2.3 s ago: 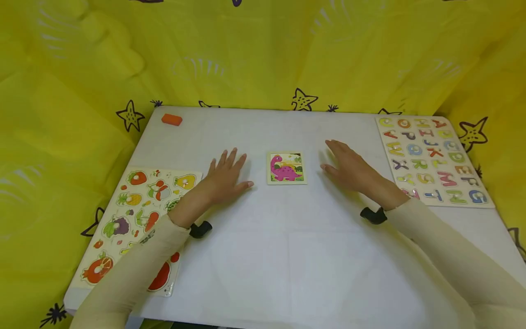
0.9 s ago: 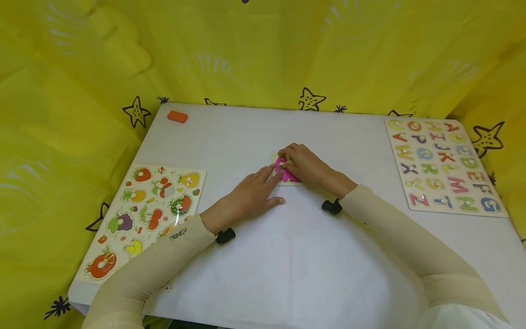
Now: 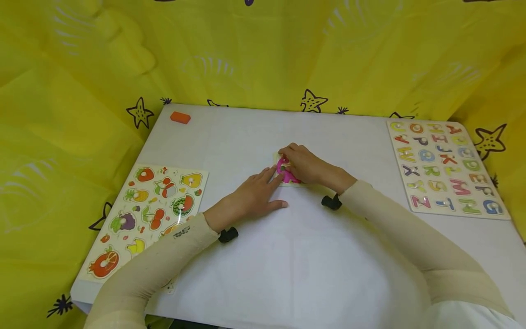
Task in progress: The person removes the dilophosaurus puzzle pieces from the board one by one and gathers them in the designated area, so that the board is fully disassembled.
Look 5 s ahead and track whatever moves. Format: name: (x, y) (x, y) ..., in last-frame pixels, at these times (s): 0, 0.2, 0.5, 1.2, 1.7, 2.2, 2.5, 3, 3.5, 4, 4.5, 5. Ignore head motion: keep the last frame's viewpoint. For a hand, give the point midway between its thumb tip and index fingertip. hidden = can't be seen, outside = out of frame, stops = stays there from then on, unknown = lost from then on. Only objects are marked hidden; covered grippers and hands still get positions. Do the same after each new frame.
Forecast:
puzzle piece with pink dinosaur head: (283, 160) (283, 160) (281, 160) (282, 160) (282, 160) (282, 160) (281, 160) (283, 158) (288, 152) (326, 150) (328, 154) (328, 155)
right hand: (285, 161) (285, 162) (286, 162) (284, 160) (282, 161) (282, 160) (283, 161) (286, 158) (296, 148) (332, 145) (333, 149) (333, 150)

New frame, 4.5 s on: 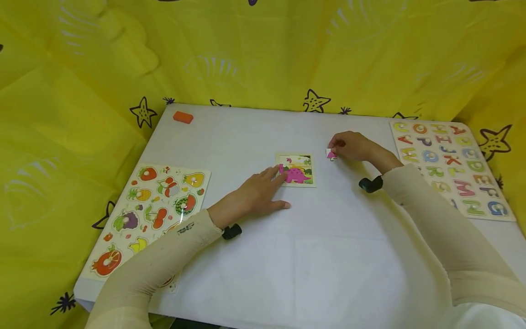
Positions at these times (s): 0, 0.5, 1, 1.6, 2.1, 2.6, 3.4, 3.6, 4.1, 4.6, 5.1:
white puzzle piece with pink tab: (294, 160) (294, 160) (294, 160) (294, 160) (293, 159) (293, 160) (293, 159) (293, 159) (294, 158) (298, 155) (339, 146)
right hand: (336, 149) (336, 150) (327, 148) (300, 159) (298, 160) (298, 158) (298, 160) (298, 160) (300, 159) (306, 153) (348, 144)

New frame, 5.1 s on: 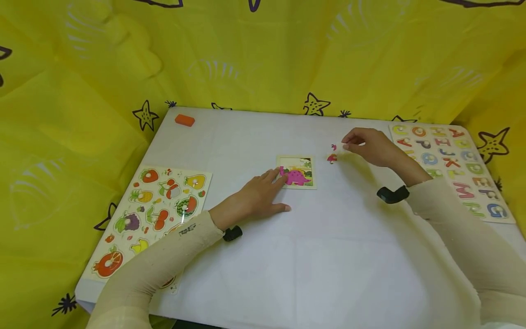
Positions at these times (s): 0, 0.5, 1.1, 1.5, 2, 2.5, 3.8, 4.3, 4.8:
white puzzle piece with pink tab: (339, 148) (352, 159) stops
right hand: (347, 146) (362, 154) (358, 155) (356, 152) (319, 158) (309, 163) (309, 163) (308, 164) (312, 158)

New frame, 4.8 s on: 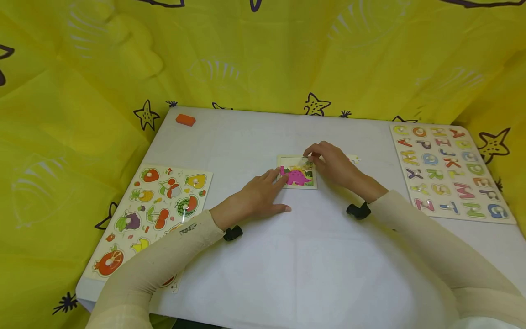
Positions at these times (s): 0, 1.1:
corner puzzle piece with dark green leaves: (311, 158) (375, 161)
right hand: (313, 158) (382, 156)

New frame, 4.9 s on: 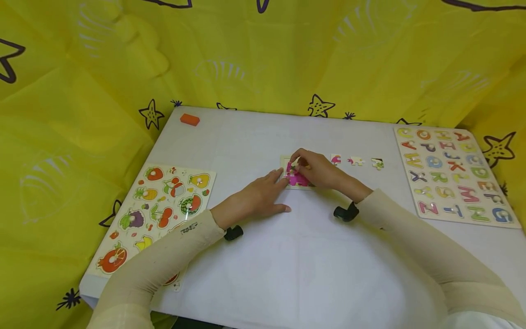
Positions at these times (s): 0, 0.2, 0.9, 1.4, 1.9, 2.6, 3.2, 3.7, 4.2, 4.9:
puzzle piece with pink dinosaur neck: (293, 166) (296, 165) (337, 164) (337, 172) (337, 173) hidden hidden hidden hidden (337, 174)
pink and yellow puzzle piece: (300, 173) (300, 173) (300, 173) (300, 173) (300, 173) (300, 173) (300, 172) (301, 170) (302, 170) (332, 162)
right hand: (298, 166) (304, 161) (346, 163) (344, 171) (342, 168) (305, 169) (305, 171) (304, 169) (306, 168) (341, 157)

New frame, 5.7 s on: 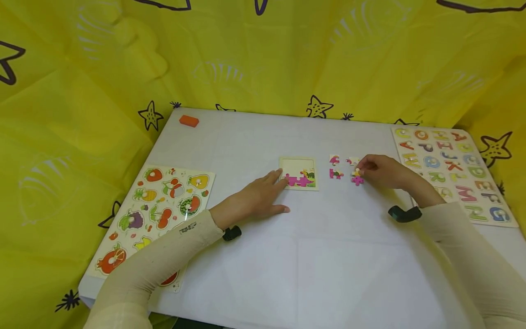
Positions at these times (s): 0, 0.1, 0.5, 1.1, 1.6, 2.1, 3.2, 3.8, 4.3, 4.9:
green and yellow puzzle piece: (309, 174) (309, 174) (309, 174) (309, 174) (309, 174) (309, 173) (309, 174) (310, 175) (332, 159) (378, 179)
right hand: (363, 172) (363, 172) (361, 172) (353, 166) (319, 172) (314, 174) (315, 177) (314, 177) (342, 161) (389, 174)

